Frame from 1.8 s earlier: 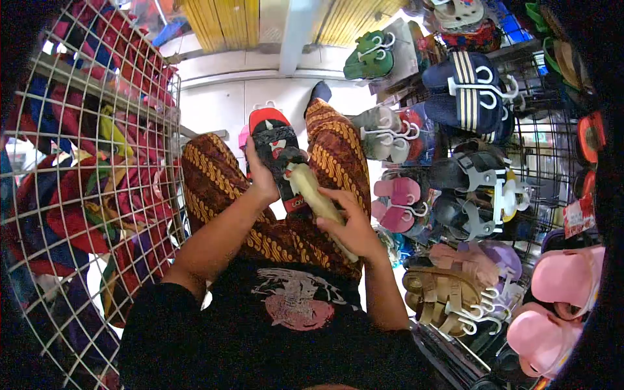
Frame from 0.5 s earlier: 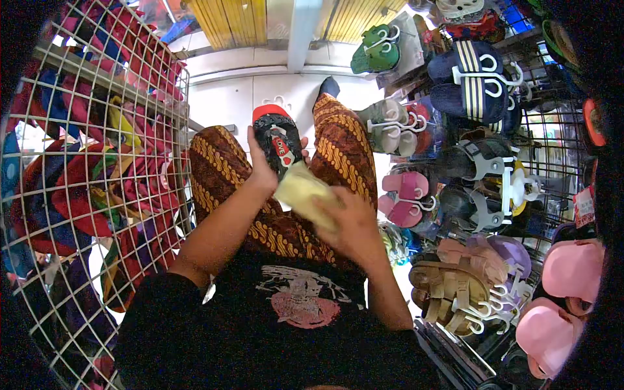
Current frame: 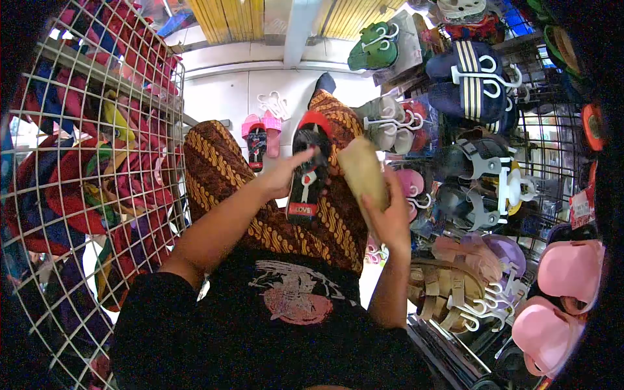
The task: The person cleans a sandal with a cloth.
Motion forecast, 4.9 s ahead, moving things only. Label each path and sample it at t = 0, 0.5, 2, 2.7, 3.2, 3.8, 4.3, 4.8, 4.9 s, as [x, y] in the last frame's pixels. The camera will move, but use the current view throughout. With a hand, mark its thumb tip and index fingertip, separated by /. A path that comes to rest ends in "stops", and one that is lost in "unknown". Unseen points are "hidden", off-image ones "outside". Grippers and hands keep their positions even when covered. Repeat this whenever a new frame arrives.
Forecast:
black and red LOVE sandal: [309, 169] [311, 190] [310, 174] [327, 169] [311, 178] [297, 161] [306, 178] stops
folded beige cloth: [365, 177] [315, 173] [350, 172] [328, 179] [334, 162] [326, 154] [313, 156] [312, 153] [308, 153]
left hand: [307, 147]/[322, 153] [323, 197]/[335, 174] [317, 194]/[327, 166] [326, 200]/[331, 181] [308, 177]/[324, 167] [270, 128]/[313, 140] [292, 146]/[317, 148] [291, 147]/[318, 155] [293, 149]/[315, 151]
right hand: [363, 196]/[382, 165] [333, 185]/[333, 162] [370, 184]/[376, 163] [356, 194]/[364, 172] [358, 179]/[363, 168] [352, 175]/[356, 162] [336, 191]/[343, 163] [351, 188]/[349, 170] [344, 188]/[342, 170]

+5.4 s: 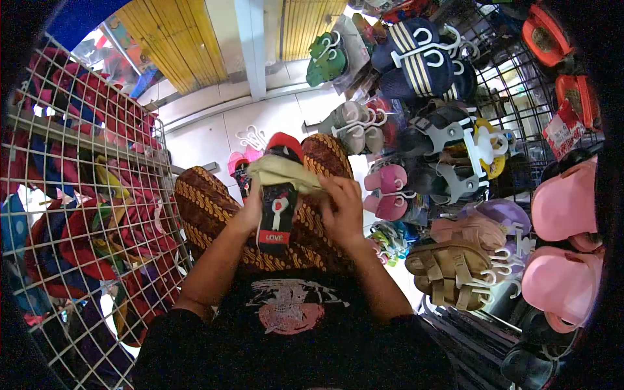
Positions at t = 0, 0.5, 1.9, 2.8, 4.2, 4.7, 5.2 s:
black and red LOVE sandal: [279, 194] [290, 217] [275, 217] [297, 243] [304, 229] [301, 210] [314, 223]
folded beige cloth: [285, 174] [334, 167] [324, 199] [344, 216] [345, 207] [358, 195] [357, 187]
left hand: [257, 174]/[291, 180] [260, 188]/[297, 184] [268, 189]/[289, 202] [304, 214]/[314, 221] [309, 193]/[322, 214] [316, 209]/[303, 181] [323, 227]/[321, 201]
right hand: [328, 200]/[323, 179] [351, 204]/[366, 179] [340, 224]/[354, 211] [348, 225]/[360, 195] [338, 207]/[355, 200] [362, 181]/[383, 166] [344, 203]/[364, 168]

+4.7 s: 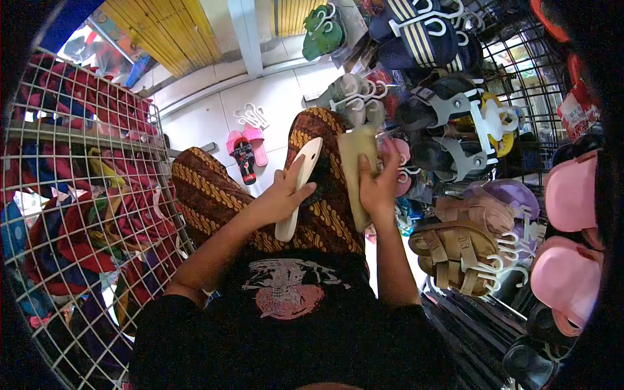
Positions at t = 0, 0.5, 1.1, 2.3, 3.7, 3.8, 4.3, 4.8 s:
black and red LOVE sandal: [298, 187] [311, 200] [312, 201] [296, 172] [289, 216] [292, 217] [286, 196] [286, 191]
folded beige cloth: [358, 171] [356, 162] [338, 172] [347, 168] [331, 190] [334, 182] [294, 187] [312, 170]
left hand: [313, 186]/[299, 157] [321, 205]/[318, 178] [322, 205]/[322, 174] [282, 171]/[310, 163] [301, 199]/[313, 183] [305, 202]/[318, 187] [289, 169]/[301, 166] [289, 160]/[299, 158]
right hand: [362, 156]/[384, 139] [342, 179]/[363, 141] [330, 194]/[344, 160] [331, 155]/[346, 134] [321, 198]/[320, 159] [317, 181]/[321, 148] [296, 205]/[294, 164] [304, 194]/[308, 158]

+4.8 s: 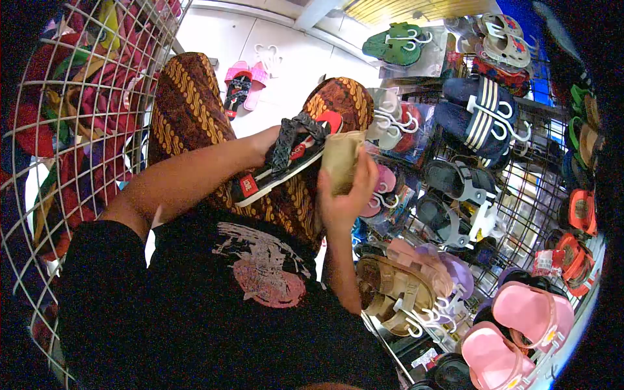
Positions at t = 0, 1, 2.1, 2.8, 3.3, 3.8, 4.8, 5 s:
black and red LOVE sandal: [289, 160] [289, 157] [290, 158] [286, 161] [299, 151] [303, 160] stops
folded beige cloth: [341, 164] [339, 159] [336, 163] [330, 161] [275, 181] [374, 169] [354, 169] [355, 166]
left hand: [312, 134]/[321, 139] [312, 139]/[322, 140] [310, 135]/[317, 145] [309, 130]/[320, 143] [312, 130]/[321, 139] [316, 135]/[326, 122] stops
right hand: [314, 178]/[348, 152] [310, 175]/[344, 149] [313, 178]/[346, 152] [304, 181]/[329, 155] [279, 211]/[280, 184] [354, 169]/[383, 154] [334, 177]/[354, 156] [338, 172]/[356, 149]

